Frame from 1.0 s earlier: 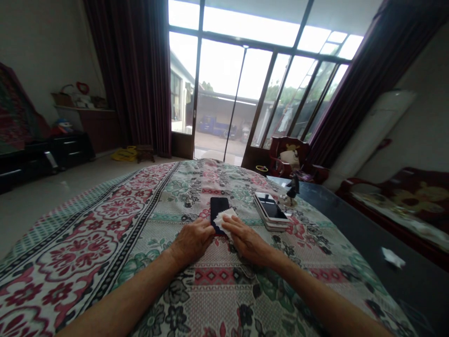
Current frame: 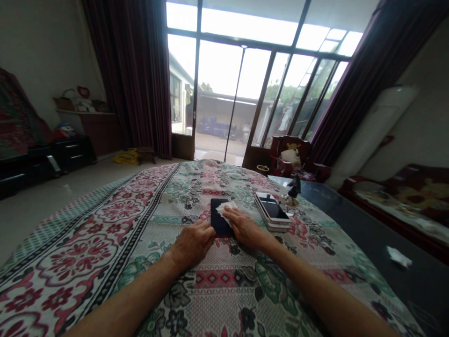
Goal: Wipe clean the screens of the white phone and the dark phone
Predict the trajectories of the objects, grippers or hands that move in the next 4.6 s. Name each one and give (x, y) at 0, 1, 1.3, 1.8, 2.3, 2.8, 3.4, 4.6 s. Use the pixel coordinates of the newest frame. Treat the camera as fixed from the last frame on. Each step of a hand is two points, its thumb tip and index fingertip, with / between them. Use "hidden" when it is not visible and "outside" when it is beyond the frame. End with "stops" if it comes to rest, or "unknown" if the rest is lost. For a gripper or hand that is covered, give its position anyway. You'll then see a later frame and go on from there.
white tissue: (227, 210) (218, 224) (228, 223) (219, 222) (220, 223) (217, 218) (219, 203) (226, 223)
left hand: (214, 234)/(211, 240) (211, 233)/(211, 223) (211, 233)/(212, 223) (211, 232)/(212, 223) (212, 233)/(211, 224) (212, 232)/(209, 221) (211, 232)/(212, 218) (213, 234)/(215, 226)
right hand: (231, 222)/(218, 215) (228, 241)/(213, 235) (240, 238)/(223, 235) (226, 242)/(211, 232) (227, 239)/(214, 236) (221, 235)/(212, 233) (221, 216)/(210, 213) (236, 242)/(219, 233)

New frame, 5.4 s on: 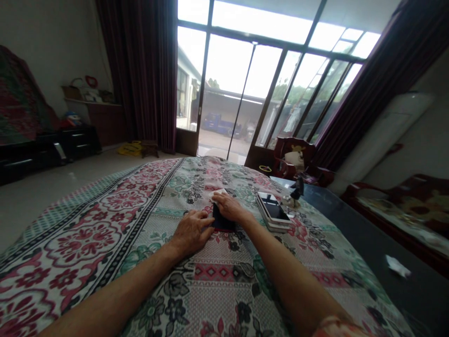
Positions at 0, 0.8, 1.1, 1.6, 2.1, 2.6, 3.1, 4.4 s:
white tissue: (219, 195) (218, 217) (226, 210) (221, 215) (228, 209) (224, 212) (222, 212) (225, 198)
left hand: (212, 227)/(216, 222) (211, 226)/(210, 209) (212, 227)/(210, 209) (212, 227)/(211, 211) (214, 228)/(216, 220) (213, 227)/(217, 228) stops
right hand: (217, 202)/(210, 202) (225, 233)/(211, 229) (230, 221)/(219, 216) (227, 229)/(213, 224) (233, 220)/(222, 214) (229, 225)/(216, 221) (226, 225)/(215, 222) (222, 208)/(213, 204)

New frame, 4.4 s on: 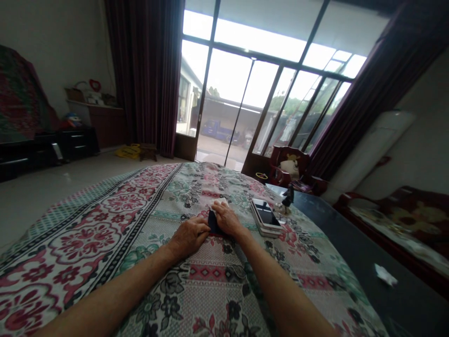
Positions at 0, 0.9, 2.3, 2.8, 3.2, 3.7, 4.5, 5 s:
white tissue: (221, 203) (219, 216) (218, 224) (217, 213) (218, 199) (218, 210) (222, 205) (219, 199)
right hand: (218, 212)/(209, 209) (216, 227)/(208, 223) (218, 241)/(209, 227) (216, 225)/(208, 222) (216, 206)/(209, 205) (219, 223)/(209, 217) (223, 214)/(215, 211) (217, 207)/(210, 202)

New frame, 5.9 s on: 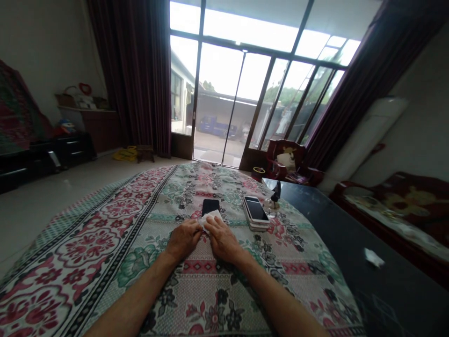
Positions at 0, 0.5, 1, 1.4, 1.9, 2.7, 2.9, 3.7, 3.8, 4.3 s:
white tissue: (210, 218) (212, 204) (211, 199) (212, 199) (213, 200) (210, 214) (210, 217) (211, 201) stops
right hand: (211, 234)/(202, 226) (208, 211)/(203, 213) (208, 205)/(202, 202) (208, 206)/(203, 202) (210, 209)/(204, 204) (210, 227)/(203, 219) (210, 233)/(202, 224) (208, 210)/(203, 210) (207, 207)/(202, 207) (207, 211)/(202, 208)

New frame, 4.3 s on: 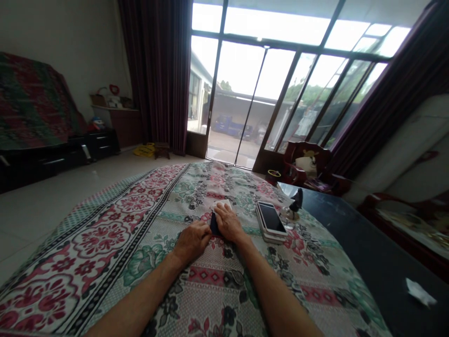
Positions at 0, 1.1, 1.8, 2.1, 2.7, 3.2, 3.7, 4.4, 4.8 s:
white tissue: (222, 205) (216, 216) (218, 223) (223, 224) (229, 220) (222, 219) (219, 216) (230, 216) (224, 220)
left hand: (210, 233)/(210, 239) (208, 232)/(209, 216) (208, 233)/(210, 219) (209, 234)/(214, 224) (209, 234)/(214, 228) stops
right hand: (217, 215)/(212, 210) (216, 226)/(209, 228) (226, 241)/(213, 237) (232, 239)/(220, 239) (235, 231)/(226, 227) (225, 227)/(217, 224) (218, 227)/(210, 224) (237, 224)/(226, 219) (229, 228)/(221, 226)

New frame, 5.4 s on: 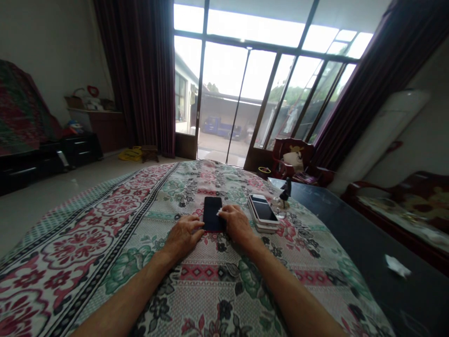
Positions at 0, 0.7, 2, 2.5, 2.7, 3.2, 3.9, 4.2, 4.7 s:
white tissue: (220, 213) (230, 216) (209, 216) (228, 212) (215, 211) (211, 217) (214, 207) (203, 208) (221, 200)
right hand: (226, 219)/(217, 217) (235, 221)/(225, 223) (209, 228)/(202, 228) (235, 217)/(224, 217) (223, 217)/(213, 212) (214, 221)/(209, 224) (219, 212)/(212, 211) (206, 211)/(203, 215) (226, 205)/(219, 204)

